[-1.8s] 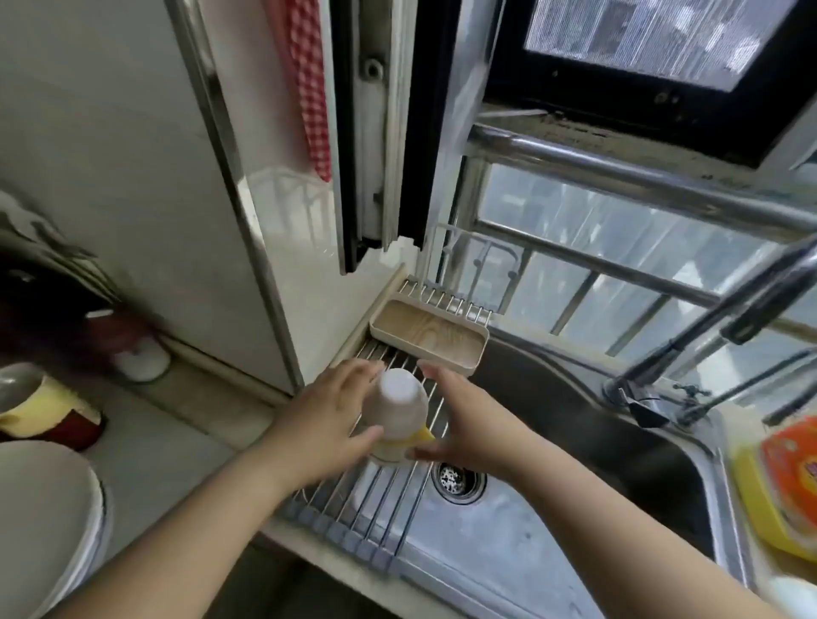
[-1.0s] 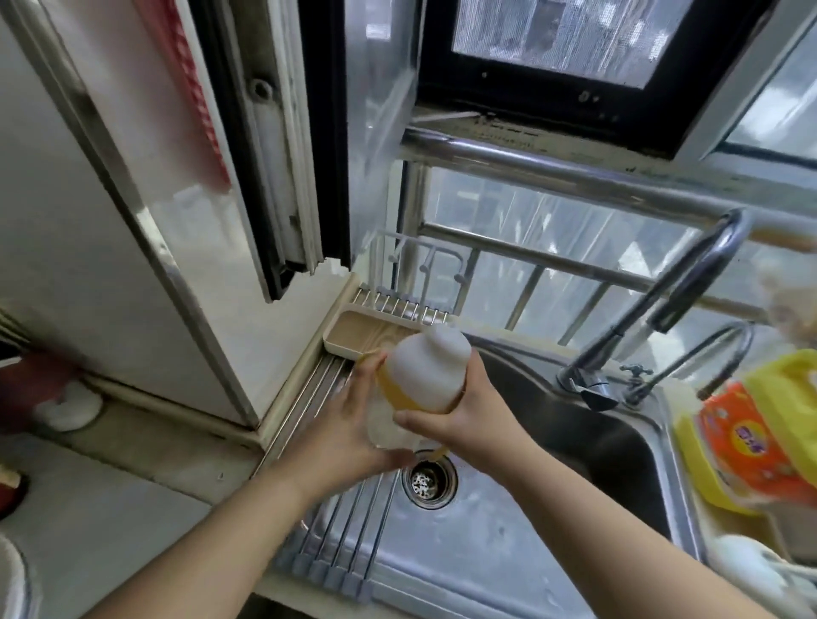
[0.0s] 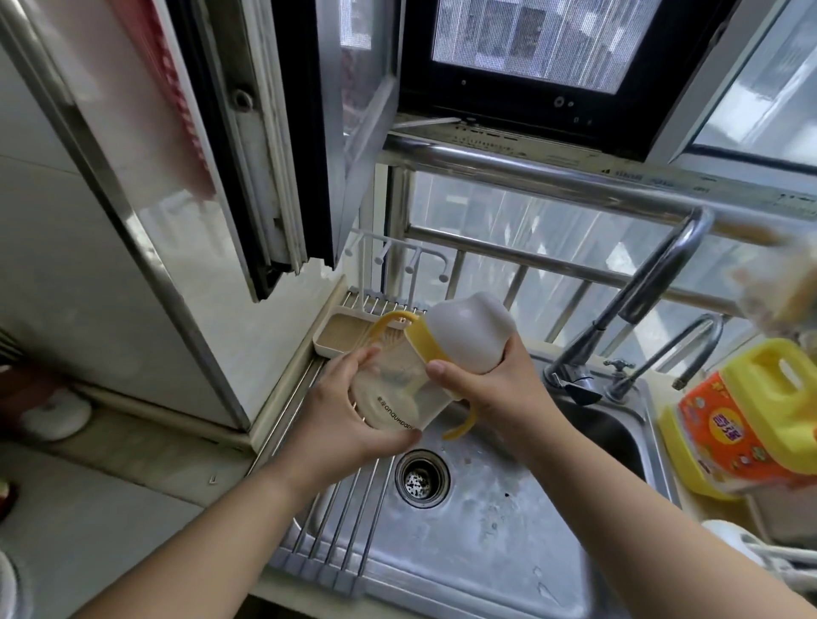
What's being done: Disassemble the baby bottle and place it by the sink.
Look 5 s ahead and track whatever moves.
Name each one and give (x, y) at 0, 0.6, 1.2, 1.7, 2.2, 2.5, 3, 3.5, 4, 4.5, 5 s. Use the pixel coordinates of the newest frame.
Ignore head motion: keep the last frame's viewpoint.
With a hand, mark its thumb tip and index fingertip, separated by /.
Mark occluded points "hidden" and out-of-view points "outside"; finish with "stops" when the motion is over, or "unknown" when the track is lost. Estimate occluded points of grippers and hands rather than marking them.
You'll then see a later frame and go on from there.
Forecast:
clear baby bottle body: (400, 389) (398, 381) (404, 385) (407, 379) (373, 412) (293, 435) (257, 456) (345, 423) (429, 427) (414, 411) (343, 433)
white bottle cap: (467, 332) (464, 321) (484, 335) (475, 322) (496, 307) (417, 382) (351, 382) (342, 385) stops
yellow-handled bottle collar: (426, 347) (427, 338) (446, 358) (443, 346) (414, 373) (331, 391) (288, 413) (378, 368) (446, 359) (442, 353) (394, 376)
yellow silicone nipple: hidden hidden hidden hidden (437, 347) (351, 369) (305, 389) (401, 355) (464, 331) (461, 332) (418, 361)
translucent bottle straw: hidden (416, 376) (415, 381) (418, 377) (390, 406) hidden hidden hidden (430, 404) (418, 394) (375, 410)
left hand: (423, 441)/(386, 348) (422, 436)/(390, 343) (421, 441)/(396, 345) (428, 439)/(390, 348) (383, 467)/(368, 375) (310, 479)/(287, 407) (266, 510)/(255, 437) (387, 468)/(338, 389) (425, 444)/(456, 401) (429, 459)/(407, 374) (364, 488)/(325, 420)
right hand: (422, 376)/(460, 311) (433, 365)/(461, 307) (443, 354)/(492, 301) (443, 351)/(498, 286) (470, 307)/(476, 297) (388, 399)/(413, 372) (334, 400)/(354, 359) (351, 373)/(373, 362) (433, 387)/(434, 327) (423, 368)/(431, 344) (380, 393)/(397, 366)

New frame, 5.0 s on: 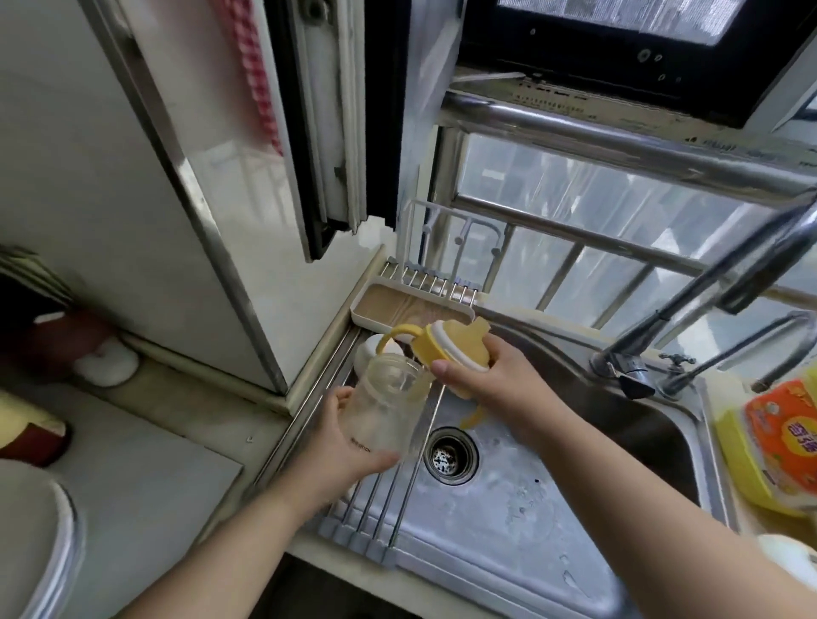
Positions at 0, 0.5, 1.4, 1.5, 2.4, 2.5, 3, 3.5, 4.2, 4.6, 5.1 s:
clear baby bottle body: (384, 406) (354, 404) (353, 391) stops
yellow-handled bottle collar: (443, 352) (443, 348) (573, 351) (582, 368) (570, 381) (566, 381) (548, 408) (535, 412) (475, 396) (459, 372) (377, 436)
yellow silicone nipple: (470, 338) (472, 337) (603, 335) (612, 353) (604, 375) (606, 374) (581, 403) (557, 397) (547, 402) (564, 379) (478, 398)
translucent bottle straw: (420, 385) (422, 380) hidden hidden hidden hidden hidden hidden (496, 411) (508, 374) (426, 408)
left hand: (404, 464)/(365, 391) (368, 447)/(333, 390) (558, 377)/(574, 390) (561, 379)/(589, 391) (621, 458)/(582, 322) (611, 455)/(582, 337) (570, 479)/(561, 348) (554, 476)/(554, 379) (489, 444)/(478, 361) (482, 416)/(447, 345) (421, 479)/(358, 399)
right hand: (429, 369)/(444, 341) (439, 361)/(449, 342) (560, 362)/(568, 310) (564, 372)/(578, 330) (568, 381)/(582, 339) (575, 378)/(574, 341) (555, 413)/(559, 359) (553, 410)/(533, 357) (527, 399)/(507, 374) (547, 366)/(541, 352) (466, 390)/(451, 374)

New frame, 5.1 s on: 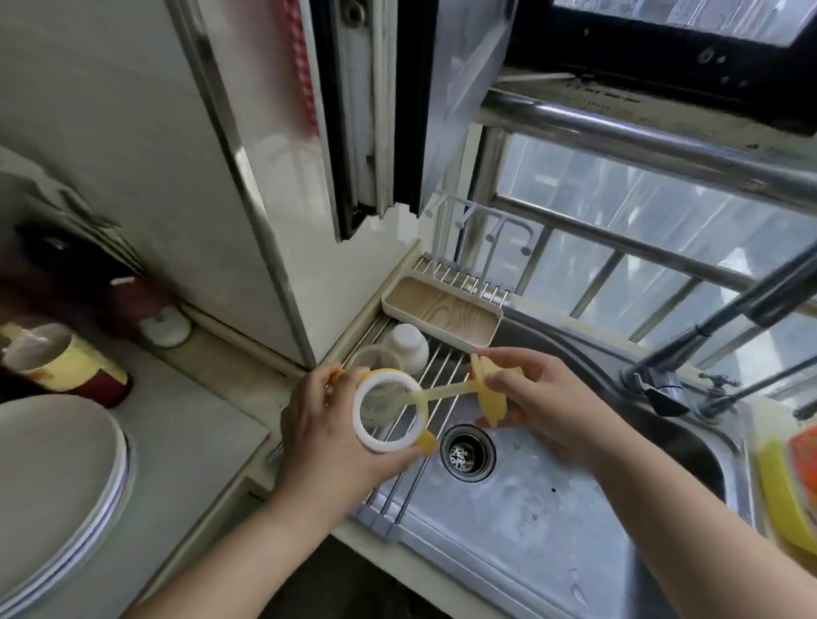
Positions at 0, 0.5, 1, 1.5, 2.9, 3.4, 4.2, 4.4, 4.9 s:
yellow-handled bottle collar: (389, 411) (341, 469) (367, 447) (362, 429) stops
yellow silicone nipple: (490, 388) (455, 433) (492, 442) (485, 427) (544, 434) (525, 441) (443, 396) (422, 394) (454, 407)
translucent bottle straw: (439, 392) (406, 437) (444, 441) (442, 428) (464, 418) (426, 445) (411, 430) (411, 430) hidden
left hand: (426, 457)/(376, 377) (377, 500)/(325, 437) (398, 474)/(335, 407) (439, 424)/(443, 396) (462, 407)/(465, 406) (408, 425)/(424, 426) (387, 409)/(392, 401) (371, 406)/(378, 396) (511, 407)/(524, 397)
right hand: (479, 379)/(466, 363) (438, 420)/(436, 398) (475, 428)/(477, 407) (464, 419)/(469, 387) (523, 425)/(523, 400) (498, 444)/(502, 415) (419, 424)/(436, 374) (408, 416)/(420, 364) (532, 408)/(549, 370)

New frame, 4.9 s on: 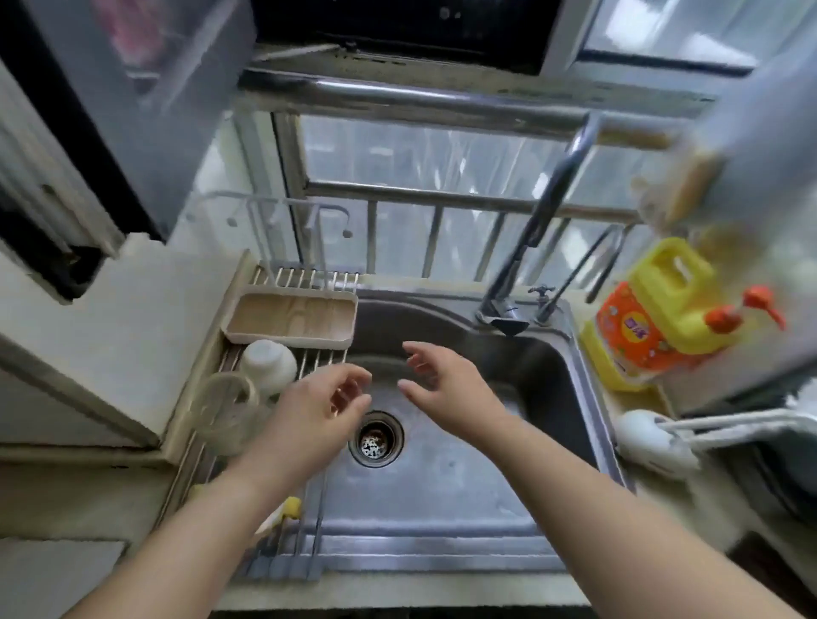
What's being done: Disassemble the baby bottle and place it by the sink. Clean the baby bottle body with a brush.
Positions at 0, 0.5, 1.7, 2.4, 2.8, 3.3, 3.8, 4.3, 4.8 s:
white bottle brush: hidden (759, 416) (798, 313) (718, 435) (767, 427) (780, 428) (789, 436) (800, 445) (802, 453)
left hand: (370, 393)/(377, 378) (616, 453)/(623, 427) (610, 391)/(618, 368) (691, 319)/(728, 280) (749, 311)/(775, 286) (751, 306)/(768, 291) (753, 296)/(772, 294) (756, 298)/(771, 298) (772, 292)/(764, 291)
right hand: (395, 381)/(399, 339) (690, 492)/(688, 472) (771, 315)/(780, 316) (721, 400)/(713, 386) (755, 387)/(745, 373) (768, 381)/(754, 366) (770, 384)/(753, 370) (777, 390)/(759, 380) (780, 393)/(760, 380)

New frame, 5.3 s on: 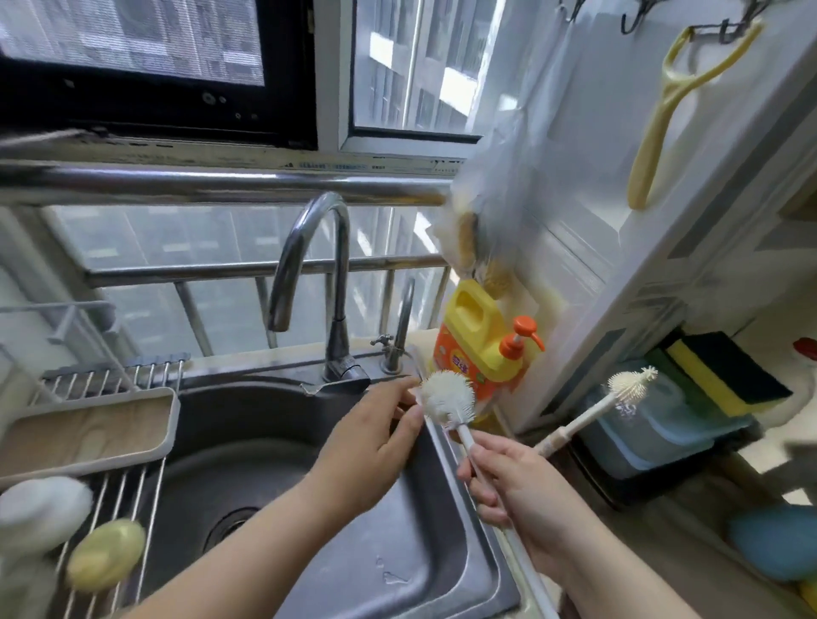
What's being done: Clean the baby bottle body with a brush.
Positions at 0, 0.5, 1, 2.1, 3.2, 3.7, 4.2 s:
clear baby bottle body: (23, 590) (23, 590) (18, 564) (123, 469) (256, 447) (272, 433) (267, 434)
white bottle brush: (493, 491) (308, 508) (201, 561) (208, 506) (295, 419) (315, 425) (312, 421)
left hand: (424, 407)/(432, 378) (120, 501)/(124, 461) outside (60, 565)/(19, 452) (217, 518)/(209, 422) (233, 498)/(217, 395) (237, 495)/(217, 406)
right hand: (464, 448)/(446, 449) (278, 483)/(249, 477) (180, 545)/(121, 553) (186, 501)/(139, 490) (266, 422)/(255, 431) (272, 434)/(276, 433) (276, 425)/(280, 432)

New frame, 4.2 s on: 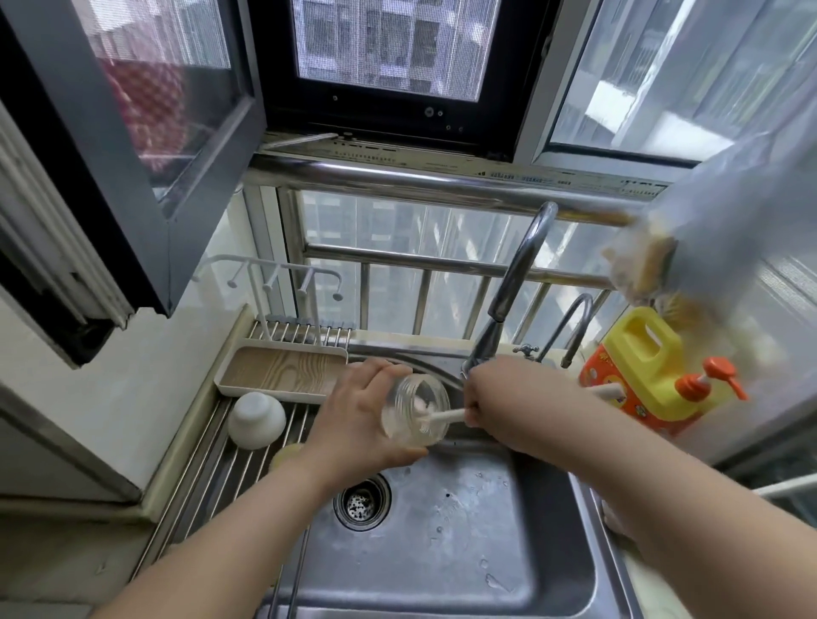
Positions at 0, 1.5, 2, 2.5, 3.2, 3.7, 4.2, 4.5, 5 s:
clear baby bottle body: (414, 410) (404, 390) (402, 391) (415, 392) (402, 387) (408, 398) (401, 400) stops
white bottle brush: (500, 406) (507, 373) (496, 393) (496, 399) (486, 399) (477, 431) (494, 386) (471, 444) (481, 413)
left hand: (428, 451)/(412, 373) (414, 436)/(409, 353) (411, 432)/(403, 346) (423, 435)/(415, 347) (409, 431)/(406, 345) (411, 443)/(415, 356) (399, 443)/(411, 354) stops
right hand: (469, 401)/(469, 408) (494, 369)/(487, 377) (472, 387)/(467, 391) (474, 396)/(473, 400) (476, 399)/(461, 390) (469, 421)/(437, 421) (487, 380)/(438, 362) (458, 432)/(427, 429) (481, 406)/(442, 392)

